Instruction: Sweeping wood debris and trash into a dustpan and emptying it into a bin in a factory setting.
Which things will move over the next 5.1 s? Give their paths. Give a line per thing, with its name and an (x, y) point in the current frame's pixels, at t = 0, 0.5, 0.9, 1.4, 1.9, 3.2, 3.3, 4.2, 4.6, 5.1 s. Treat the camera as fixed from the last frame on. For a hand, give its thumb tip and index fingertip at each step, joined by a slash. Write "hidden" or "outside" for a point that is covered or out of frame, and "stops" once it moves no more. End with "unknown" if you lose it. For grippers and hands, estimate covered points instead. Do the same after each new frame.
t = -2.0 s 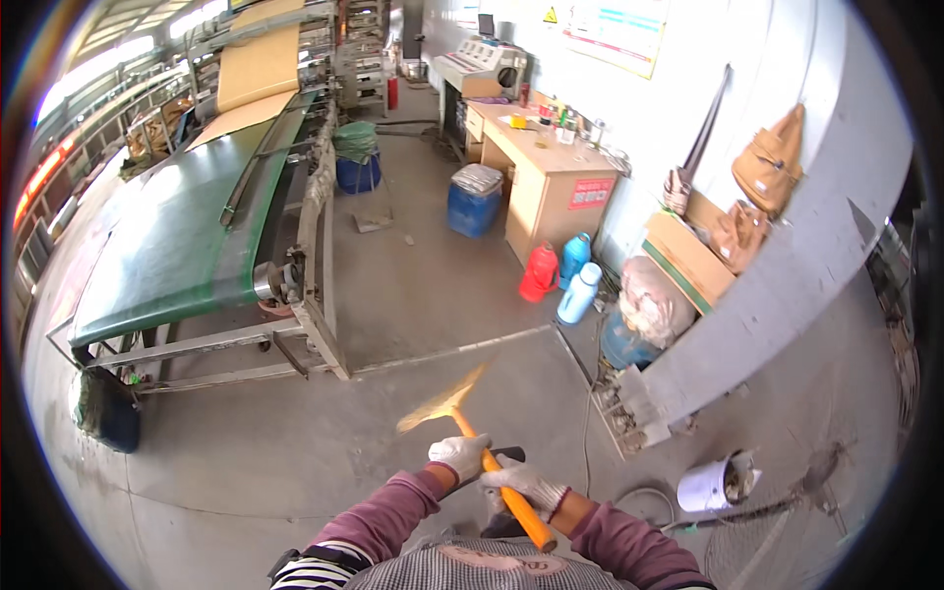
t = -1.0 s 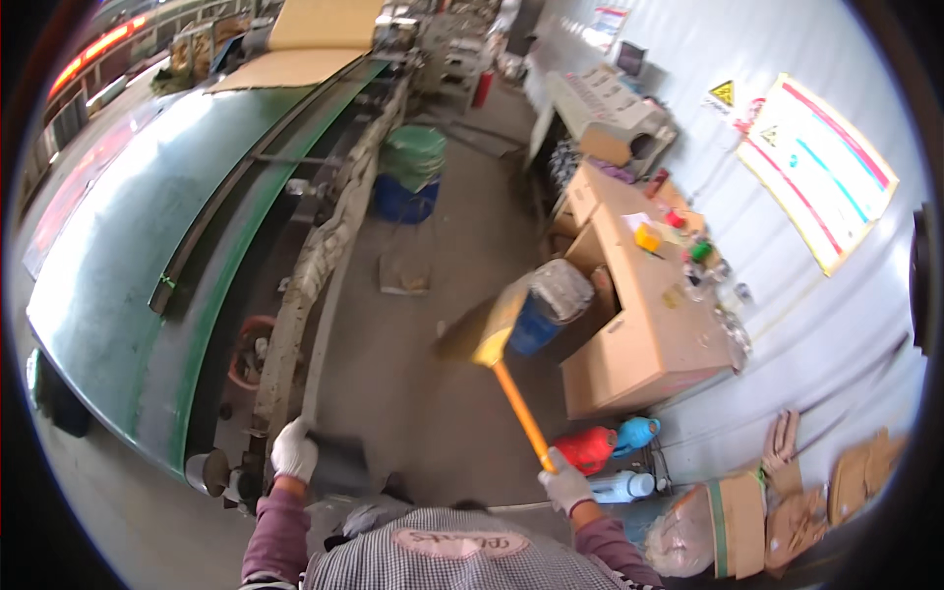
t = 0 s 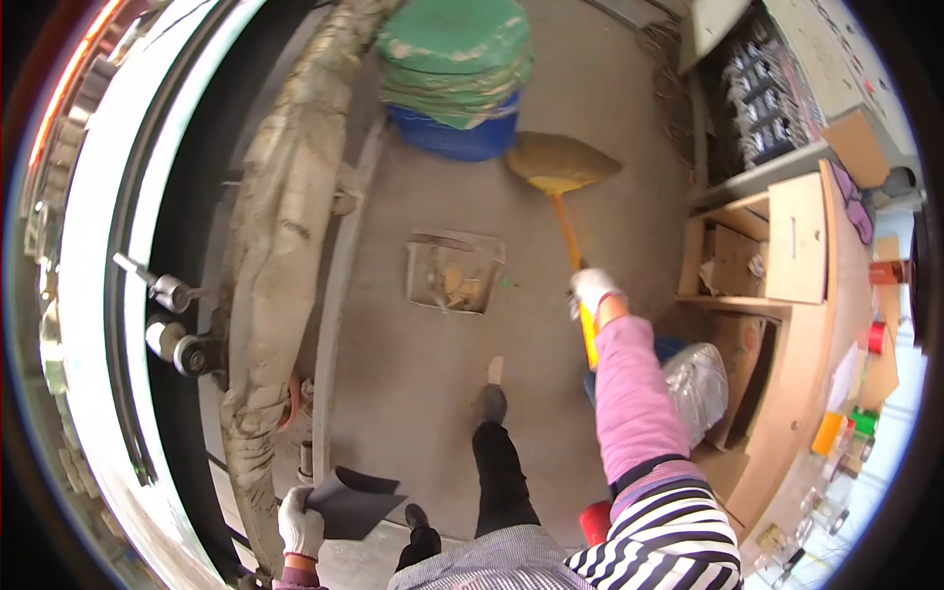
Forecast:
straw broom with orange handle: (558, 199) (563, 320) (527, 425) (480, 556) outside outside outside outside outside outside
black sandpaper sheets: (354, 503) (481, 317) (447, 323) (368, 390) (457, 512) outside outside outside outside outside
long-handled metal dustpan: (453, 271) (423, 241) (490, 271) (454, 305) (514, 423) (520, 521) (520, 531) (475, 588) stops
left hand: (307, 508)/(310, 491) (433, 260)/(430, 281) (422, 251)/(428, 262) (371, 327)/(389, 330) (534, 501)/(516, 493) outside outside outside outside (577, 589)/(582, 570)
right hand: (578, 278)/(575, 274) (585, 428)/(594, 409) (501, 525)/(513, 509) outside outside outside outside outside outside outside

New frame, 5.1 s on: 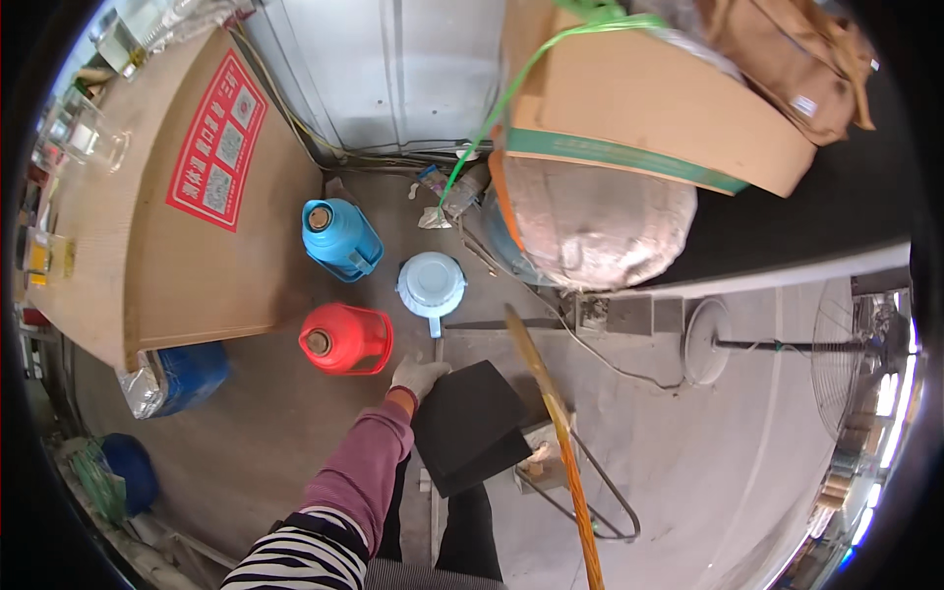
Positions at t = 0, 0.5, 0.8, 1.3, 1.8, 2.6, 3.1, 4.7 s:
straw broom with orange handle: (561, 428) (543, 359) (503, 311) (409, 180) (441, 196) (378, 160) (528, 284) (415, 195)
black sandpaper sheets: (472, 426) (480, 384) (457, 403) (449, 442) (306, 531) (216, 530) (198, 515) (209, 530)
pale blue thermos: (431, 286) (434, 300) (412, 314) stops
clear plastic bottle: (463, 193) (463, 193) (463, 193) (463, 193) (463, 193) (461, 254) (617, 363) (690, 396)
small blue and purple packet: (434, 180) (434, 180) (434, 180) hidden hidden hidden (531, 321) (565, 334)
left hand: (445, 371)/(420, 356) (437, 339)/(431, 339) (415, 350)/(408, 351) (409, 390)/(395, 380) (243, 475)/(239, 458) (181, 507)/(184, 510) (169, 478)/(168, 480) (171, 504)/(176, 507)
right hand: outside (635, 536)/(612, 547) (613, 501)/(603, 494) (505, 343)/(504, 321) (579, 427)/(555, 418) (501, 334)/(490, 329) (626, 540)/(615, 509) (522, 384)/(505, 378)

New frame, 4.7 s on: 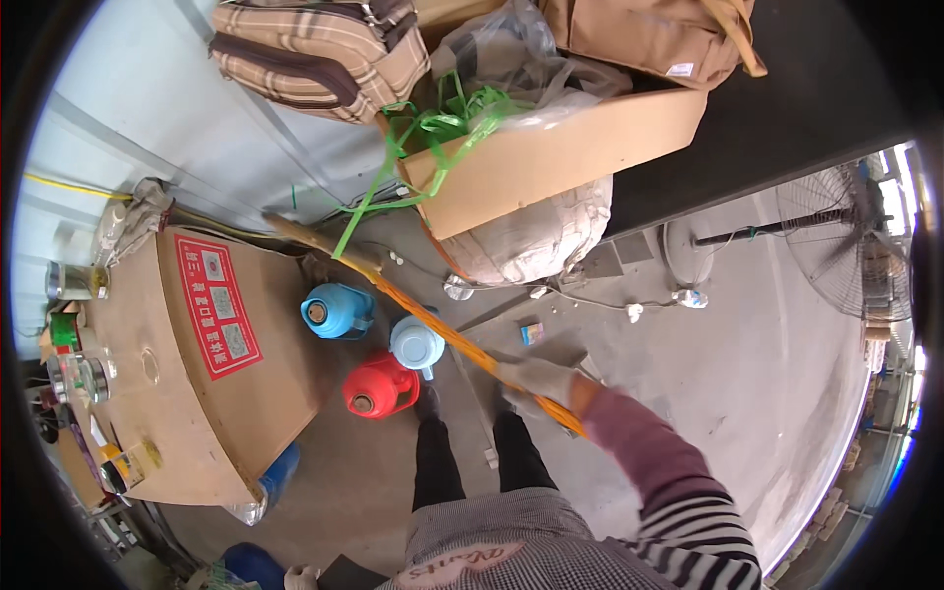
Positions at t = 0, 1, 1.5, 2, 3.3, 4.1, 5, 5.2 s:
straw broom with orange handle: (381, 282) (610, 375) (624, 386) (590, 364) (635, 379) (714, 352) (679, 387) (680, 393)
black sandpaper sheets: (351, 575) (322, 563) outside outside outside (671, 480) (713, 516) (705, 531)
long-handled metal dustpan: (581, 372) (581, 372) (581, 372) (581, 372) (581, 372) (587, 391) (630, 466) (635, 483)
clear plastic bottle: (689, 298) (689, 298) (689, 298) (689, 298) (689, 298) (689, 298) (758, 341) (760, 336)
left hand: (316, 572)/(320, 572) (295, 559)/(297, 559) outside outside outside/(489, 589) (663, 452)/(642, 448) (692, 534)/(681, 532) (683, 551)/(679, 548)
right hand: (512, 384)/(502, 379) (656, 443)/(656, 426) (670, 446)/(662, 431) (646, 421)/(637, 410) (667, 417)/(662, 405) (746, 408)/(742, 395) (712, 400)/(706, 386) (713, 402)/(707, 391)

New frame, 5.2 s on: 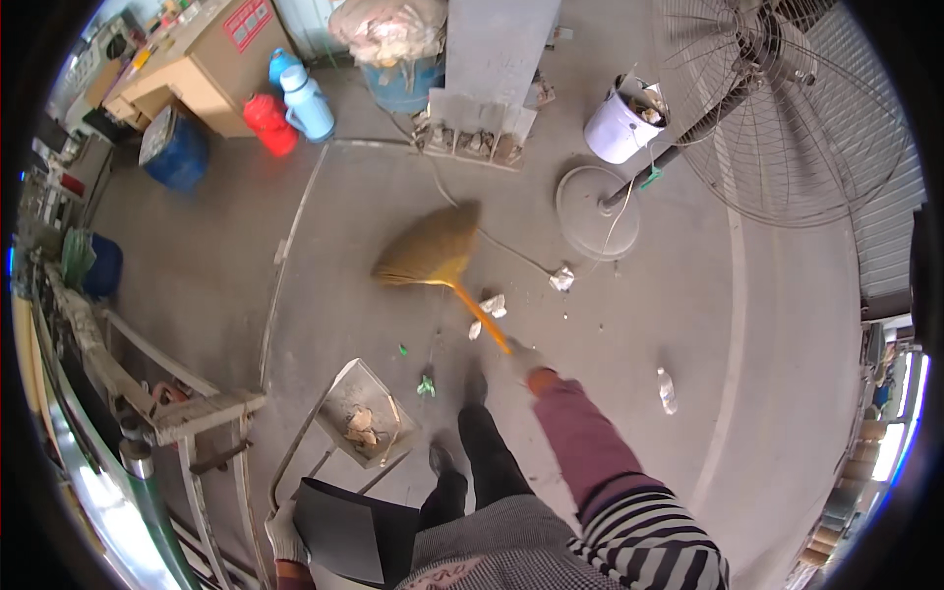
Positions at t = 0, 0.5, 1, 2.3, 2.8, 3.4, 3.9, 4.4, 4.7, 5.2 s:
straw broom with orange handle: (456, 286) (413, 405) (541, 398) (572, 309) (640, 359) (637, 332) (631, 339) (532, 452) (598, 423) (726, 358)
black sandpaper sheets: (356, 532) outside outside outside outside outside outside outside outside (621, 510)
long-handled metal dustpan: (366, 416) (351, 513) (372, 562) (464, 551) (520, 550) (527, 529) (518, 542) (529, 575) (539, 547) (567, 462)
crumpled silver-white wrapper: (562, 277) (562, 277) (562, 277) (562, 277) (562, 277) (695, 309) (713, 330) stops
left hand: (290, 500)/(295, 497) outside/(320, 589) outside outside outside outside outside outside outside (590, 529)/(583, 528)
right hand: (508, 354)/(511, 338) (522, 488)/(518, 461) (625, 440)/(621, 426) (647, 374)/(638, 358) (728, 401)/(718, 390) (718, 396)/(710, 392) (689, 392)/(687, 387) (639, 464)/(628, 451) (681, 431)/(672, 422) (803, 420)/(794, 422)

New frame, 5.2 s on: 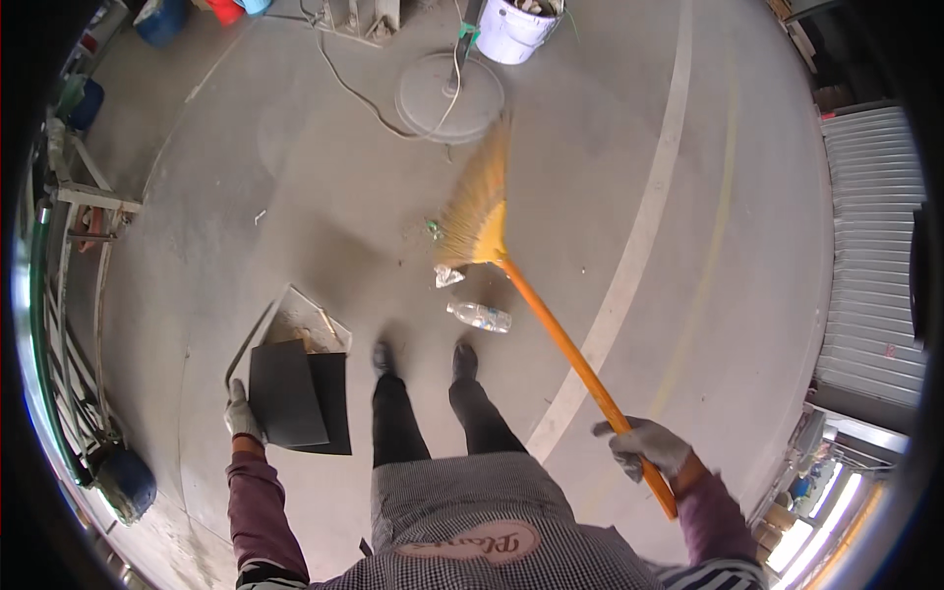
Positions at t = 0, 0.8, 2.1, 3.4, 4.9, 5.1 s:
straw broom with orange handle: (503, 261) (512, 262) (608, 219) stops
black sandpaper sheets: (299, 397) (382, 335) (470, 365) (490, 329) (635, 90) (616, 31)
long-handled metal dustpan: (307, 327) (365, 291) stops
clear plastic bottle: (479, 316) (479, 316) (479, 305) (475, 330) (662, 44) (649, 5)
crumpled silver-white wrapper: (435, 180) (459, 209) (422, 226) (431, 241) hidden hidden
crumpled white paper: (448, 276) (448, 276) (448, 276) (435, 255) hidden hidden
left hand: (233, 376)/(249, 384) (330, 333)/(319, 328) (444, 362)/(432, 365) (492, 352)/(474, 356) (620, 78)/(618, 79) (611, 42)/(607, 45)
right hand: (613, 444)/(601, 440) (527, 370)/(531, 364) (493, 323)/(497, 306) (443, 250)/(442, 246) (654, 112)/(646, 81) (646, 61)/(636, 37)

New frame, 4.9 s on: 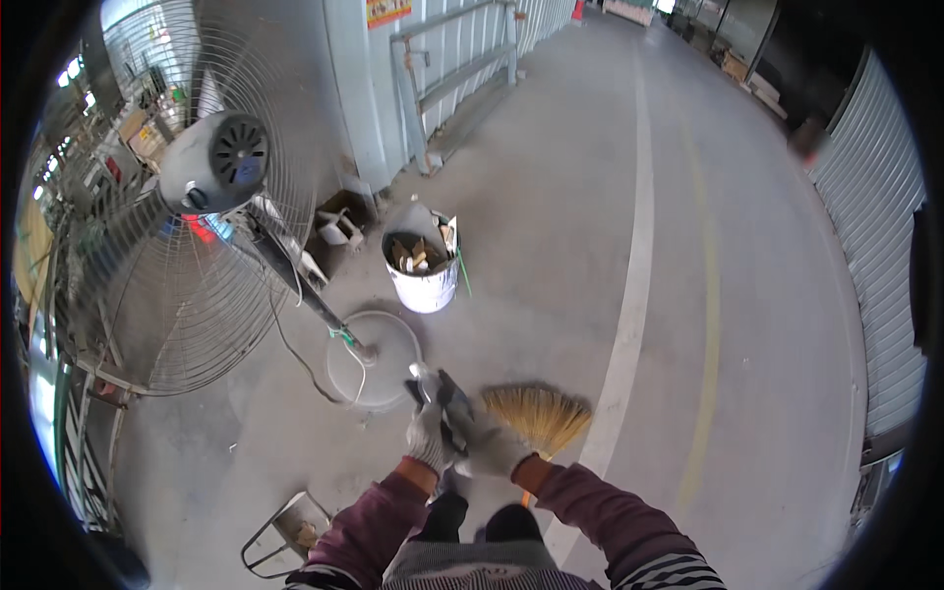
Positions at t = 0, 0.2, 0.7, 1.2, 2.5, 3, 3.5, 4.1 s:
straw broom with orange handle: (538, 460) (538, 460) (538, 460) (538, 460) (538, 460) (575, 456) (450, 502) (488, 555)
black sandpaper sheets: (448, 414) (435, 331) (415, 241) hidden hidden hidden hidden hidden
long-handled metal dustpan: (302, 525) (302, 525) (302, 525) (302, 525) (302, 525) (328, 520) (302, 530) (303, 524)
clear plastic bottle: (429, 388) (433, 321) (412, 236) hidden hidden hidden hidden hidden
left hand: (439, 396)/(443, 394) (435, 343)/(437, 342) (415, 411)/(414, 414) (495, 460)/(495, 468) outside (225, 555)/(223, 553) (258, 550)/(264, 559) (260, 533)/(265, 540)
right hand: (459, 447)/(452, 408) (463, 370)/(450, 340) (422, 246)/(418, 244) (422, 285)/(423, 287) (554, 524)/(562, 517) (545, 526)/(556, 519) (458, 560)/(472, 545) outside

